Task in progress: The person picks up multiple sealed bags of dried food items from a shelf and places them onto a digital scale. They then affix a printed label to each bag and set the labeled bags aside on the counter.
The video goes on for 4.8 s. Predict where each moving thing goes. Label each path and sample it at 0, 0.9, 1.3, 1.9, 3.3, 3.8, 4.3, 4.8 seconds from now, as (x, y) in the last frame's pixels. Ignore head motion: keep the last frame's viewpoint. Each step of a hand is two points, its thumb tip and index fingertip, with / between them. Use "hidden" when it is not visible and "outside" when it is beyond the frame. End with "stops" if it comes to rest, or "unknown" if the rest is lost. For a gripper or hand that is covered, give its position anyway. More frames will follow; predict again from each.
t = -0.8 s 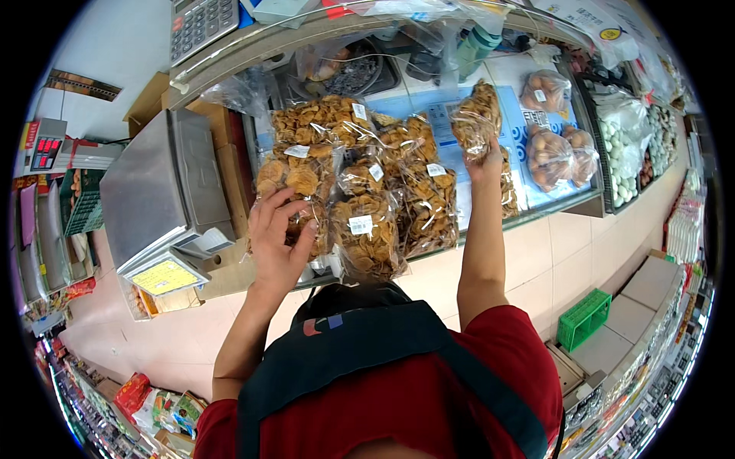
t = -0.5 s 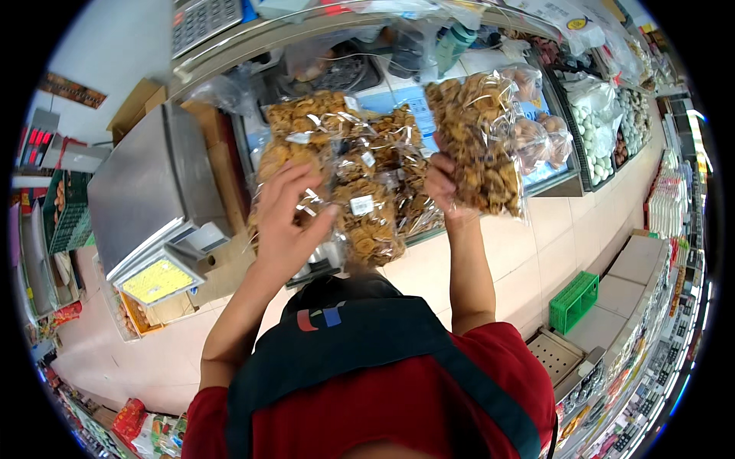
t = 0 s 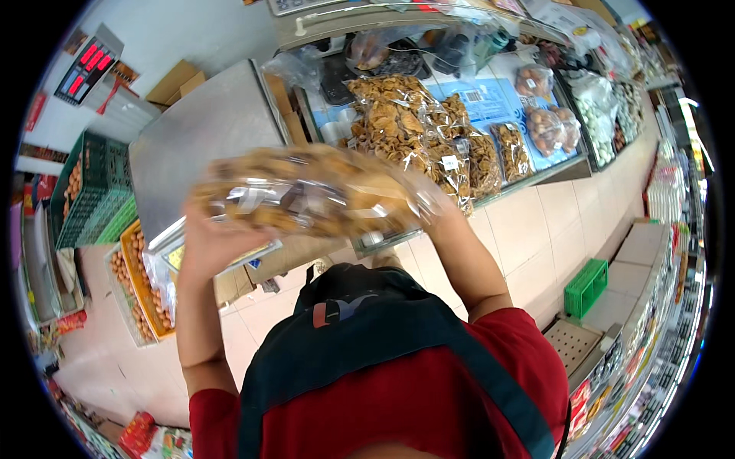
clear bag of dried brown slices: (312, 193) (187, 142) (187, 142) (187, 142) (192, 162) (181, 174) stops
clear bag of dried brown slices: (450, 116) (447, 125) (492, 108) (301, 129) (308, 165) (191, 180) (190, 193) (256, 211)
white barcode label: hidden hidden hidden hidden hidden (296, 206) (346, 120) (306, 136)
left hand: (269, 226)/(246, 168) (206, 190)/(175, 174) (236, 173)/(218, 154) (314, 155)/(313, 129) (172, 163)/(174, 156) (249, 236)/(219, 180) (221, 223)/(203, 187) (202, 219)/(202, 180)
right hand: (380, 162)/(353, 168) (444, 119)/(461, 113) (509, 108)/(510, 108) (348, 216)/(343, 215) (319, 212)/(358, 149) (271, 272)/(258, 211) (334, 174)/(340, 128) (297, 249)/(307, 145)

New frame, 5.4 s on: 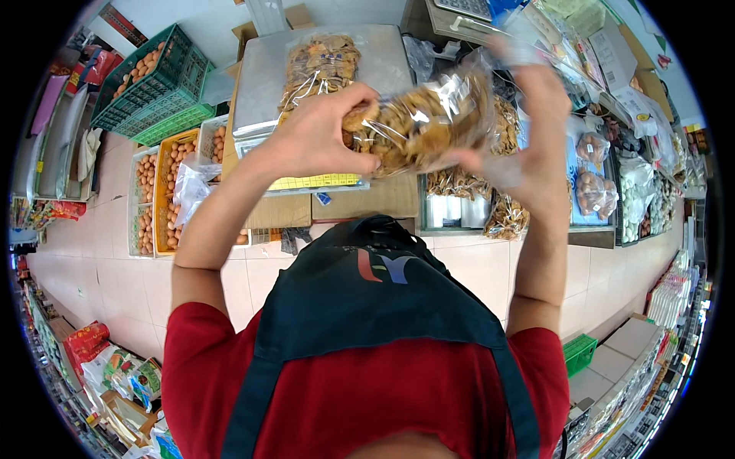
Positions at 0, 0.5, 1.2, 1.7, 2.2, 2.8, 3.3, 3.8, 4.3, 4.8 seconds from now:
clear bag of dried brown slices: (318, 75) (318, 75) (318, 75) (318, 75) (318, 75) (318, 75) (328, 87) (328, 90) (407, 143) (456, 166)
clear bag of dried brown slices: (419, 124) (401, 125) (389, 108) (393, 108) (421, 182) (533, 160) (508, 157) (508, 157) (508, 157) hidden
white barcode label: (519, 52) (455, 71) (428, 107) (419, 108) (430, 141) hidden hidden hidden hidden hidden
white barcode label: hidden hidden hidden hidden hidden hidden hidden (384, 149) (419, 161) (476, 185)
left hand: (370, 164)/(373, 109) (378, 115)/(343, 60) (409, 136)/(396, 109) (414, 141)/(378, 101) (431, 159)/(418, 135) (339, 71)/(322, 60) (334, 77)/(305, 72) (340, 108)/(313, 73) (388, 136)/(372, 102) (456, 197)/(452, 151)
right hand: (458, 151)/(509, 50) (428, 154)/(448, 84) (434, 121)/(433, 123) (415, 115)/(426, 129) (429, 143)/(442, 132) (569, 167)/(552, 158) (395, 147)/(390, 151) (392, 141)/(393, 143) (415, 167)/(420, 129) (474, 199)/(471, 202)

